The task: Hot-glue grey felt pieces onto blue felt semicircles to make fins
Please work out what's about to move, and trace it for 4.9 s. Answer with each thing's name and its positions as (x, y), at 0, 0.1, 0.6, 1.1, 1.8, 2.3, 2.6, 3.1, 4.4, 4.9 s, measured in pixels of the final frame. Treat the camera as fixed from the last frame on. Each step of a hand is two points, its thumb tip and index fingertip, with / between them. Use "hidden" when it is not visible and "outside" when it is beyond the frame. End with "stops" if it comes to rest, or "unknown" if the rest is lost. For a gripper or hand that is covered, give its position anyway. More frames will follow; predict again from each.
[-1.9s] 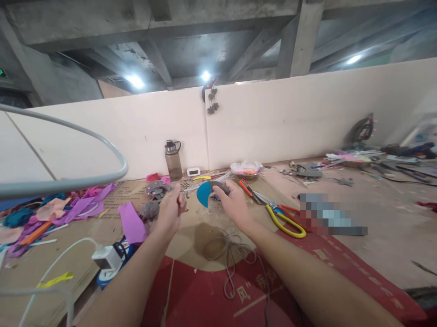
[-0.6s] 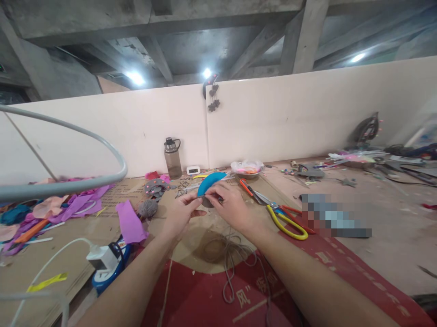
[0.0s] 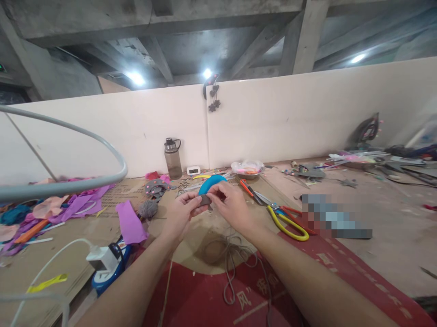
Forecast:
blue felt crescent with grey wrapped end: (208, 184) (208, 185) (196, 181) (159, 168) (177, 169) (189, 174) (194, 174) (197, 176) (195, 174) (193, 173)
blue hot glue gun: hidden hidden hidden (227, 200) (233, 192) (217, 187) (219, 187) (218, 190) (221, 188) (223, 187)
loose grey yarn: (235, 253) (235, 253) (234, 254) (229, 276) (236, 253) stops
left hand: (203, 197)/(201, 198) (202, 197)/(201, 198) (188, 190)/(184, 190) (157, 182)/(154, 183) (172, 182)/(171, 184) (182, 185)/(182, 184) (186, 187)/(186, 185) stops
right hand: (210, 194)/(211, 197) (210, 194)/(210, 197) (209, 196)/(206, 196) (217, 273)/(210, 282) (232, 199)/(231, 200) (220, 202)/(216, 198) (221, 201)/(218, 194) (218, 204)/(214, 196) (220, 202)/(218, 194) (223, 201)/(220, 193)

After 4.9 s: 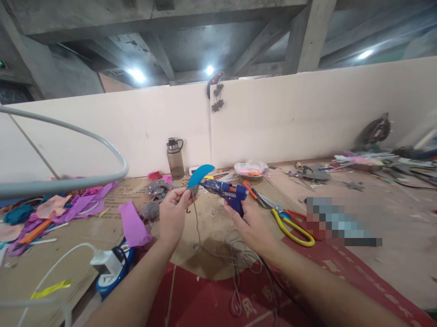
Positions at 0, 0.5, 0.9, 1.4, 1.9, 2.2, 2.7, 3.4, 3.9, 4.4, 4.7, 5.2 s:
blue felt crescent with grey wrapped end: (197, 176) (196, 176) (196, 175) (203, 183) (206, 184) (207, 184) (208, 183) (206, 194) (202, 198) (205, 198) stops
blue hot glue gun: (229, 192) (231, 190) (233, 187) (237, 195) (242, 204) (242, 204) (242, 204) (242, 204) (242, 204) hidden hidden hidden
left hand: (190, 191)/(190, 189) (189, 191)/(189, 189) (187, 189)/(188, 189) (192, 192)/(193, 191) (195, 193)/(196, 191) (197, 194)/(197, 192) (199, 195)/(198, 195) (199, 195)/(203, 200) (205, 202)/(206, 202) (206, 205)/(206, 209) (209, 207)/(204, 211) (208, 210)/(205, 213)
right hand: (228, 205)/(225, 197) (230, 204)/(228, 198) (230, 198)/(228, 196) (220, 198)/(223, 200) (209, 193)/(208, 196) (212, 191)/(212, 196) (213, 190)/(213, 197) (209, 199)/(209, 199) (209, 206)/(207, 206) (210, 203)/(212, 201) (210, 203)/(214, 202) (211, 201)/(215, 207)

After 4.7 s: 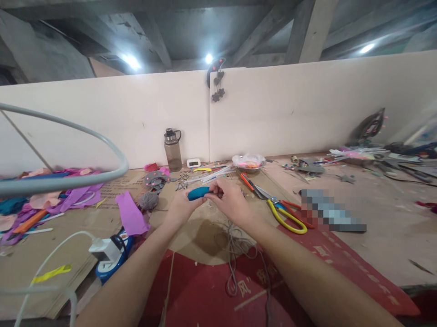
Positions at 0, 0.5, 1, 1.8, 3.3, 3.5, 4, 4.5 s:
blue felt crescent with grey wrapped end: (203, 192) (204, 192) (202, 189) (198, 186) (177, 174) (177, 174) (182, 177) (184, 177)
blue hot glue gun: hidden hidden hidden hidden hidden (234, 173) (218, 182) (214, 185)
left hand: (207, 197)/(201, 201) (206, 200)/(203, 203) (203, 197)/(200, 201) (201, 192)/(196, 197) (184, 180)/(181, 184) (184, 181)/(182, 184) (188, 185)/(184, 187) (187, 184)/(185, 189)
right hand: (208, 194)/(211, 193) (209, 191)/(213, 197) (207, 190)/(210, 195) (214, 182)/(212, 189) unknown

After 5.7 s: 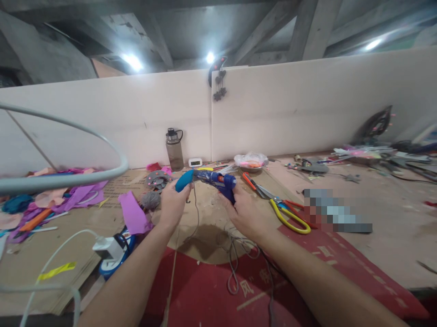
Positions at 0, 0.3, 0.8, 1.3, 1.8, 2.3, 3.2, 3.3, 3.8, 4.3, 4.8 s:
blue felt crescent with grey wrapped end: (188, 177) (188, 177) (189, 178) (190, 177) (189, 178) (190, 178) (192, 180) (194, 181) (203, 184) (205, 187) (206, 188)
blue hot glue gun: (221, 181) (223, 180) (225, 179) (224, 179) (223, 181) (232, 183) (245, 188) stops

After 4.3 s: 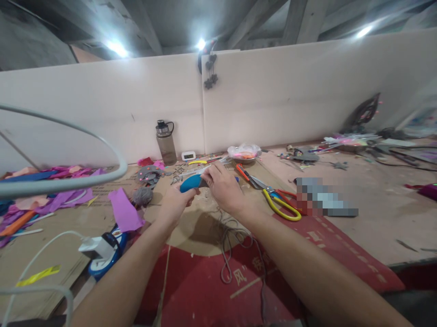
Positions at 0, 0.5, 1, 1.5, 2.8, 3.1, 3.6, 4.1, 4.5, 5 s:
blue felt crescent with grey wrapped end: (197, 181) (197, 182) (197, 181) (198, 182) (200, 183) (200, 185) (200, 185) (197, 185) (194, 175) (207, 163)
left hand: (198, 191)/(197, 192) (199, 188)/(197, 193) (198, 187)/(194, 192) (200, 188)/(196, 194) (202, 190)/(198, 193) (203, 190)/(199, 194) (202, 190)/(201, 190) (201, 189)/(200, 184) (195, 183)/(187, 171) (191, 183)/(190, 190)
right hand: (203, 173)/(204, 178) (202, 174)/(205, 179) (210, 176)/(210, 180) (208, 172)/(208, 178) (207, 177)/(209, 185) (206, 180)/(206, 185) (205, 182)/(205, 186) (205, 183)/(205, 191) (203, 182)/(204, 186) (210, 174)/(211, 178)

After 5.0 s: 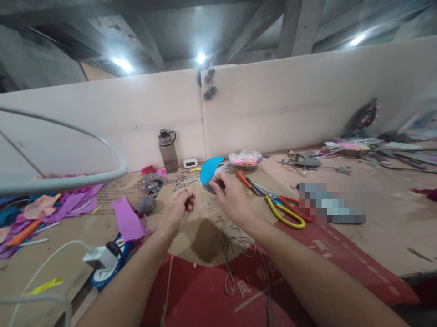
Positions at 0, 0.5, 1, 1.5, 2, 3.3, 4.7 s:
blue felt crescent with grey wrapped end: (208, 171) (213, 170) (221, 164) (216, 167) (207, 172) (207, 176) (182, 175)
left hand: (193, 191)/(192, 198) (199, 192)/(198, 195) (191, 189)/(187, 192) (191, 188)/(185, 192) (203, 193)/(205, 190) (197, 190)/(198, 189) (178, 186)/(176, 187)
right hand: (211, 182)/(213, 186) (215, 179)/(217, 183) (222, 171)/(224, 177) (217, 175)/(218, 180) (209, 183)/(210, 188) (205, 189)/(204, 192) unknown

